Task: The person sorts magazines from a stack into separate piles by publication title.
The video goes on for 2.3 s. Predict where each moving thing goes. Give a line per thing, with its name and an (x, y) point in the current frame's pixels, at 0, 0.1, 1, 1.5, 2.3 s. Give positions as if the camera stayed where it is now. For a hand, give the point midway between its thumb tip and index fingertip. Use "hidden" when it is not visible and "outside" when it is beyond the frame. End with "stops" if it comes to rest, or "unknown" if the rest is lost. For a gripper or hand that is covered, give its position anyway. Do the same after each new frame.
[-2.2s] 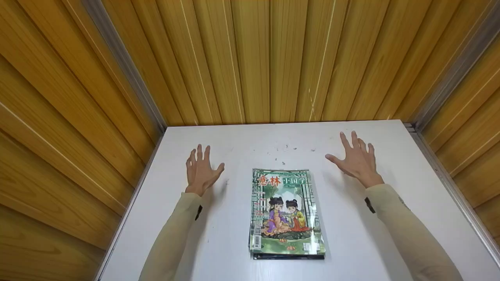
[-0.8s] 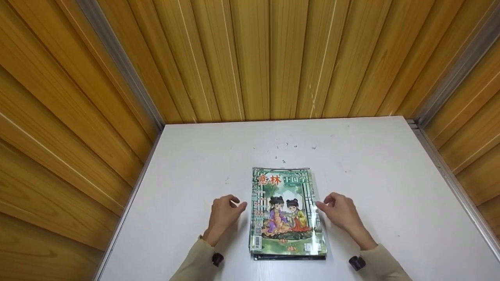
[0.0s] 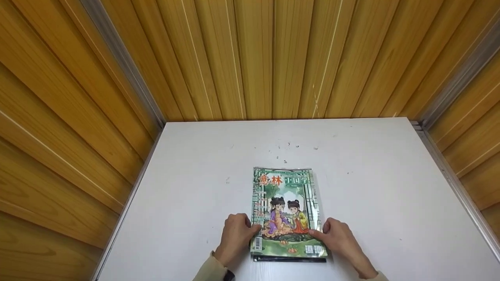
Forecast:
green magazine with two cartoon girls: (287, 209) (288, 209) (287, 210) (288, 210) (281, 167)
left hand: (261, 230) (262, 232) (270, 237) (267, 246) (257, 199)
right hand: (321, 235) (322, 235) (319, 240) (324, 241) (311, 196)

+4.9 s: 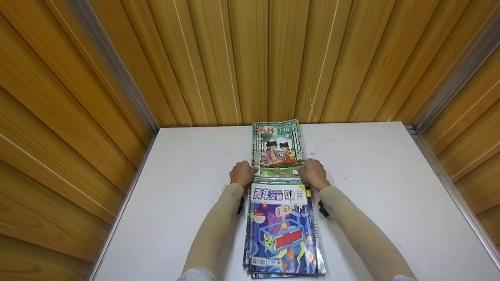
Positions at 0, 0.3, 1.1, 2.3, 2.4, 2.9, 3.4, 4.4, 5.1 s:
purple illustrated magazine: (281, 225) (281, 225) (281, 225) (281, 225) (281, 225) (281, 223) (284, 223) (288, 224) (296, 226)
left hand: (258, 173) (256, 173) (251, 192) (257, 245) (258, 246) (257, 250) (260, 251) (274, 254) (289, 263)
right hand: (306, 173) (307, 171) (313, 189) (319, 248) (320, 250) (318, 257) (321, 256) (326, 256) (332, 258)

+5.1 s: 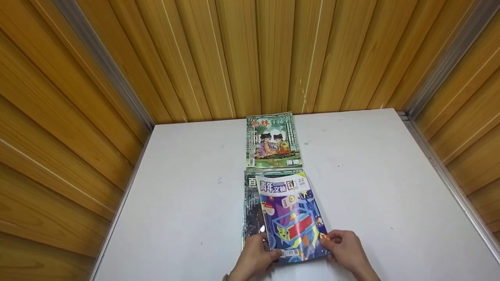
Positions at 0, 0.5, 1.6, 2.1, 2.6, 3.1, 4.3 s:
purple illustrated magazine: (291, 215) (301, 204) (323, 170) (330, 152) (330, 143) (330, 141) (328, 140)
left hand: (284, 250) (291, 239) (308, 202) (315, 182) (317, 167) (319, 162) (318, 161)
right hand: (326, 244) (335, 233) (353, 199) (359, 178) (360, 164) stops

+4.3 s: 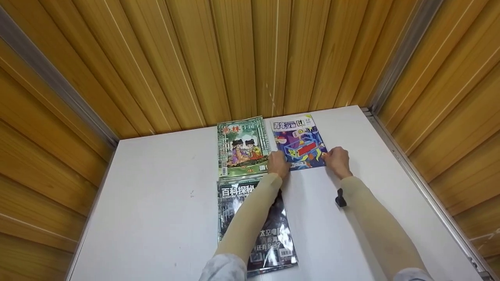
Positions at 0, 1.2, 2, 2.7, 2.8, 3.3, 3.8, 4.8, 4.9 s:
left hand: (291, 163) (294, 171) (248, 216) (231, 248) (230, 251) (232, 256) (233, 258) (238, 260) (240, 260)
right hand: (330, 159) (321, 163) (296, 195) (293, 225) (292, 231) (293, 246) stops

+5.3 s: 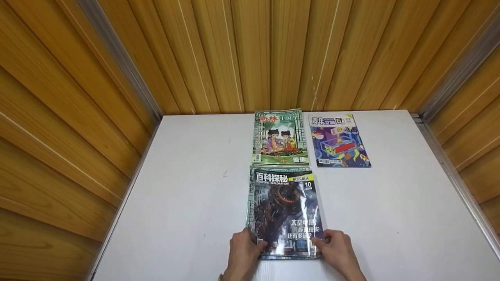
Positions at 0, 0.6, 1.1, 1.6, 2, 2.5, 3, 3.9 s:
dark science magazine: (287, 212) (289, 212) (283, 203) (265, 182) (251, 169) (237, 155) (229, 148) (225, 141)
left hand: (267, 243) (269, 243) (263, 236) (246, 214) (234, 201) (222, 186) (213, 175) (210, 162)
right hand: (319, 244) (323, 245) (317, 234) (299, 210) (285, 193) (269, 178) (258, 168) (253, 156)

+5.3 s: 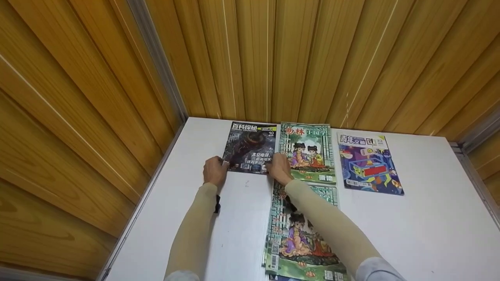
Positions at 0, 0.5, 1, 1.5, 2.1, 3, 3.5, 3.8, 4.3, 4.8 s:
left hand: (229, 165) (228, 165) (243, 179) (262, 209) (276, 234) (279, 245) (281, 253) (283, 254) (281, 261) (282, 259)
right hand: (276, 168) (281, 172) (285, 183) (306, 204) (326, 230) (339, 256) (340, 264) stops

